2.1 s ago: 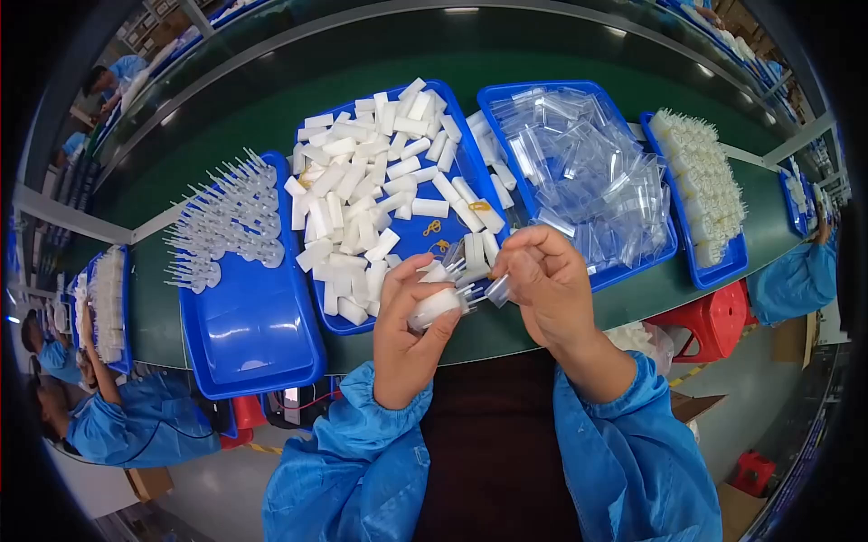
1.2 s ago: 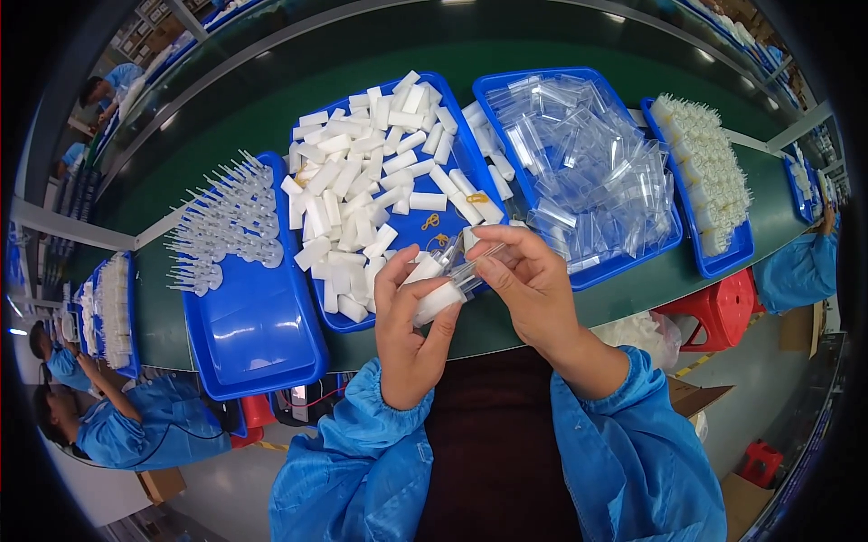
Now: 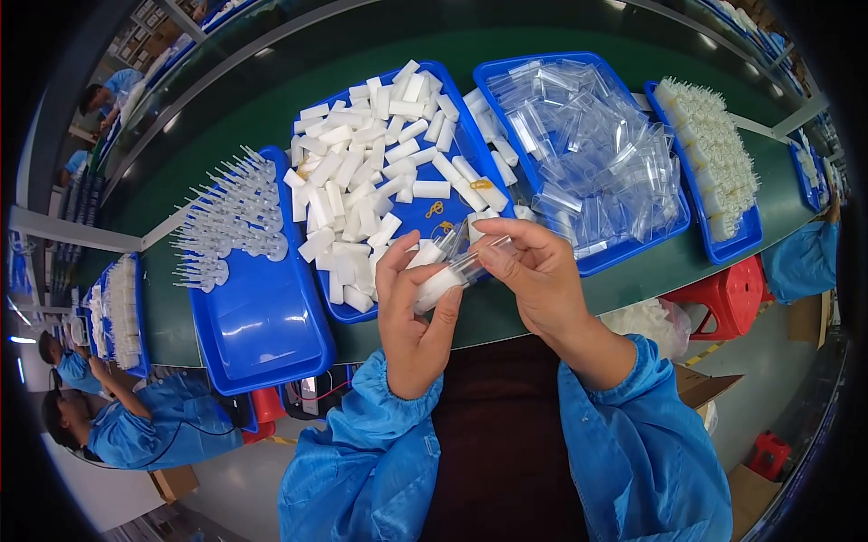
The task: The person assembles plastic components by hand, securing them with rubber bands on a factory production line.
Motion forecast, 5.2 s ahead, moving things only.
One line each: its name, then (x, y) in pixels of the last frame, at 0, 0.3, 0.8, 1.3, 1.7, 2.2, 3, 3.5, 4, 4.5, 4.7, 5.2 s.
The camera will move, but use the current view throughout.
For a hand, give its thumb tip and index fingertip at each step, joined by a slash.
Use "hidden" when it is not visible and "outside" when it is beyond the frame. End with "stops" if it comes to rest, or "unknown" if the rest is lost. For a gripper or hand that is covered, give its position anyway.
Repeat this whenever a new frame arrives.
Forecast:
white cylindrical pronged assembly: (435, 278) (439, 278) (441, 274) (441, 274) (441, 277) (446, 283) (459, 312) (469, 296) (461, 293) (451, 278) stops
clear plastic sleeve: (480, 259) (478, 260) (474, 265) (470, 266) (467, 267) (462, 292) hidden hidden hidden hidden hidden hidden
clear plastic sleeve: hidden hidden hidden hidden hidden hidden hidden hidden hidden (551, 213) (528, 243) (495, 247)
left hand: (459, 290)/(447, 269) (457, 290)/(446, 271) (445, 281)/(448, 273) (443, 279)/(444, 273) (457, 293)/(442, 272) (461, 315)/(424, 252) (476, 326)/(470, 302) (475, 308)/(471, 297) (468, 305)/(465, 290) (466, 292)/(458, 268) stops
right hand: (486, 255)/(476, 223) (486, 257)/(478, 229) (486, 261)/(483, 239) (482, 258)/(479, 239) (485, 253)/(472, 235) (474, 281)/(475, 267) (474, 350)/(479, 331) (578, 130)/(565, 121) (575, 144)/(562, 135) (546, 230)/(539, 198) (535, 227)/(518, 194) (502, 236)/(493, 205)

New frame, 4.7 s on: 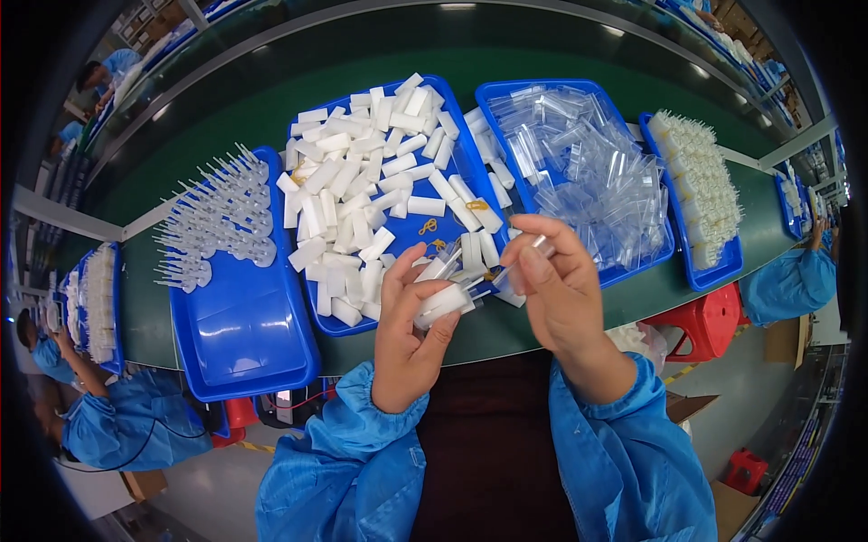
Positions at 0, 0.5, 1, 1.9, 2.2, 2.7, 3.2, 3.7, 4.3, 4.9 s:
white cylindrical pronged assembly: (442, 295) (439, 295) (432, 293) (424, 297) (428, 296) (429, 293) (430, 296) (435, 306) (447, 318) (460, 364)
clear plastic sleeve: (522, 267) (488, 269) (476, 274) (467, 282) (461, 290) (459, 285) (453, 292) (448, 314) hidden hidden
left hand: (458, 311)/(455, 290) (455, 313)/(453, 287) (451, 312)/(444, 287) (447, 310)/(436, 290) (431, 307)/(428, 297) (438, 305)/(427, 293) (443, 314)/(434, 290) (457, 330)/(434, 284) (458, 341)/(454, 300) (499, 383)/(491, 327)
right hand: (531, 252)/(515, 218) (496, 258)/(488, 226) (486, 264)/(471, 240) (479, 278)/(478, 261) (475, 290)/(476, 269) (470, 277)/(471, 260) (470, 284)/(471, 268) (452, 317)/(457, 300) (470, 355)/(470, 342) (454, 418)/(418, 339)

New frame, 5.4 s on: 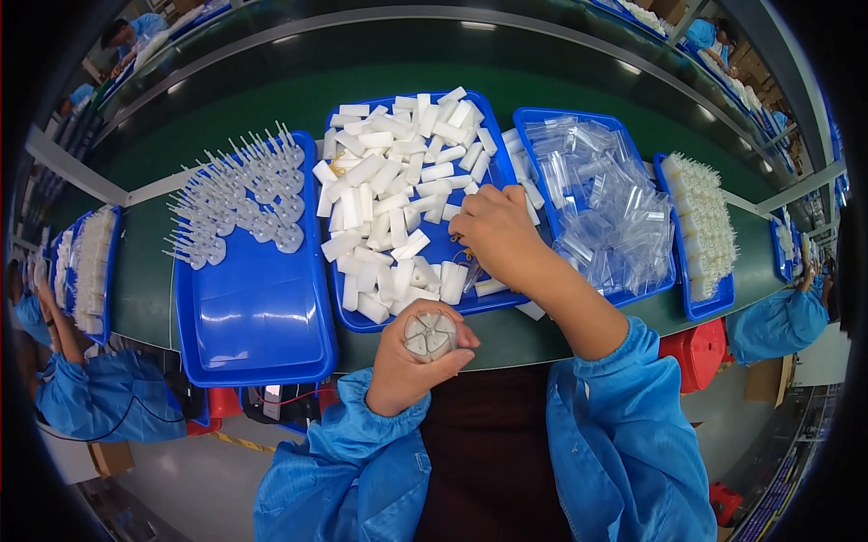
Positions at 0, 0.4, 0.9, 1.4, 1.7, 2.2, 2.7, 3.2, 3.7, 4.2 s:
white cylindrical pronged assembly: (430, 336) (411, 319) (400, 335) (430, 324) (439, 332) (444, 329) (436, 394) (487, 341) (491, 358) (509, 332)
yellow rubber band: hidden hidden hidden (458, 302) (485, 316) (491, 324) (525, 390) (464, 363) (546, 329) (493, 326)
left hand: (469, 358)/(461, 320) (460, 320)/(437, 293) (441, 330)/(421, 316) (461, 322)/(443, 300) (484, 331)/(464, 306) (489, 332)/(472, 310) (452, 447)/(456, 425) (497, 354)/(475, 260) (519, 355)/(424, 303) (514, 337)/(474, 265)
right hand: (465, 236)/(460, 234) (473, 254)/(475, 253) (437, 246)/(433, 240) (483, 313)/(490, 307) (501, 329)/(512, 326) (499, 337)/(505, 324) (558, 354)/(549, 379) (485, 450)/(468, 414) (567, 338)/(525, 286) (490, 347)/(509, 309)

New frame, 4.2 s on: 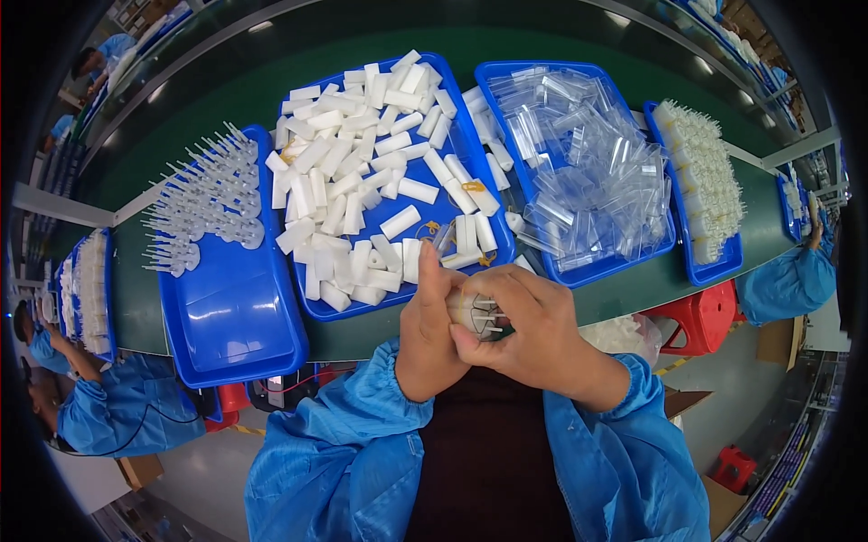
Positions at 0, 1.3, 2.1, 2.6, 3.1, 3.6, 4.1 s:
white cylindrical pronged assembly: (476, 313) (503, 336) (525, 307) (522, 313) (521, 298) (506, 315) (499, 342)
yellow rubber band: (458, 306) hidden (519, 315) (516, 320) (499, 311) (482, 314) hidden
left hand: (488, 315)/(425, 244) (484, 332)/(456, 251) (512, 336)/(475, 259) (496, 326)/(494, 261) (494, 315)/(504, 268) (516, 346)/(503, 279) (495, 354)/(503, 305)
right hand: (456, 330)/(472, 289) (470, 361)/(471, 325) (611, 289)/(507, 256) (566, 315)/(513, 262) (513, 335)/(513, 264) (497, 353)/(496, 294) (467, 352)/(474, 336)

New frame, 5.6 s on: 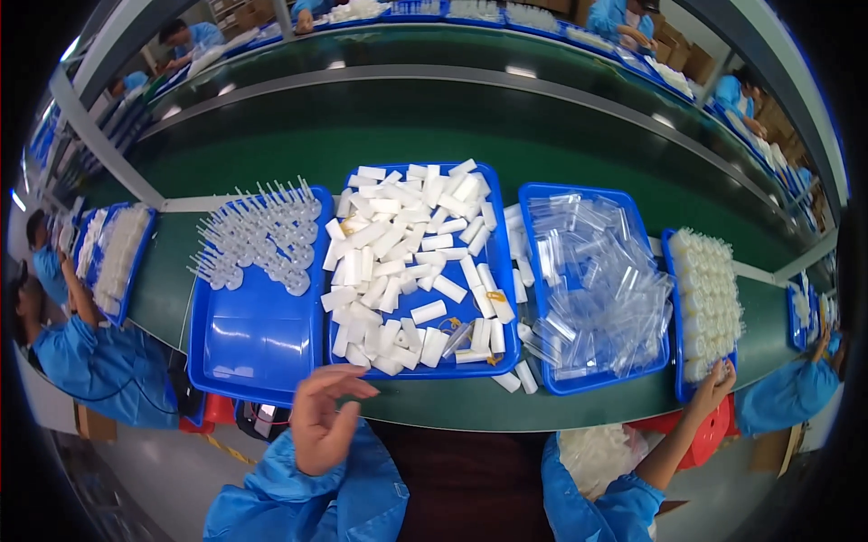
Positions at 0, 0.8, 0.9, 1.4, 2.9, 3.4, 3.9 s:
translucent base with white prongs: hidden hidden hidden (239, 353) (425, 416) (438, 416) (445, 411)
left hand: (355, 407)/(343, 373) (236, 282)/(236, 265) (235, 287)/(236, 271) (249, 362)/(239, 355) (422, 433)/(411, 413) (428, 431)/(423, 410) (434, 424)/(431, 401)
right hand: (720, 364)/(727, 360) (690, 362)/(696, 353) (669, 358)/(669, 350) (474, 316)/(454, 306) (506, 335)/(500, 315) (513, 332)/(488, 318) (517, 332)/(492, 316)

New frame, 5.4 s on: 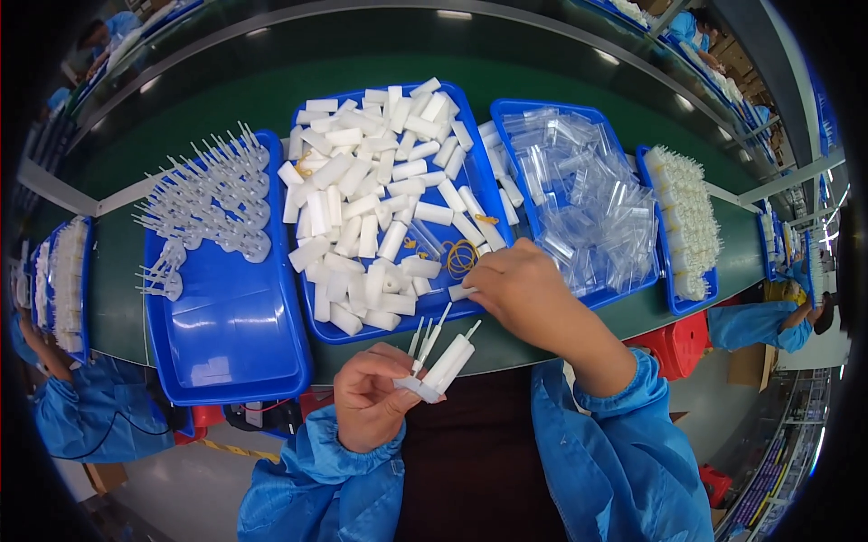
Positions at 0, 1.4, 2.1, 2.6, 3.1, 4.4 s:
translucent base with white prongs: (420, 382) (452, 373) (481, 396) (476, 392) (439, 384) (470, 369)
white wedge block: (448, 364) (478, 364) (506, 388) (493, 395) (462, 374) (497, 354)
white wedge block: (462, 291) (492, 308) (510, 369) hidden hidden (480, 344)
white wedge block: (487, 264) (487, 264) (487, 264) (487, 264) (487, 264) (510, 288)
left hand: (418, 397)/(393, 367) (445, 388)/(446, 375) (467, 418)/(486, 413) (474, 412)/(479, 392) (444, 405)/(443, 386) (469, 387)/(479, 373)
right hand: (478, 298)/(476, 288) (512, 319)/(488, 296) (530, 366)/(525, 355) (503, 390)/(492, 378) (473, 366)/(457, 338) (521, 267)/(488, 248)

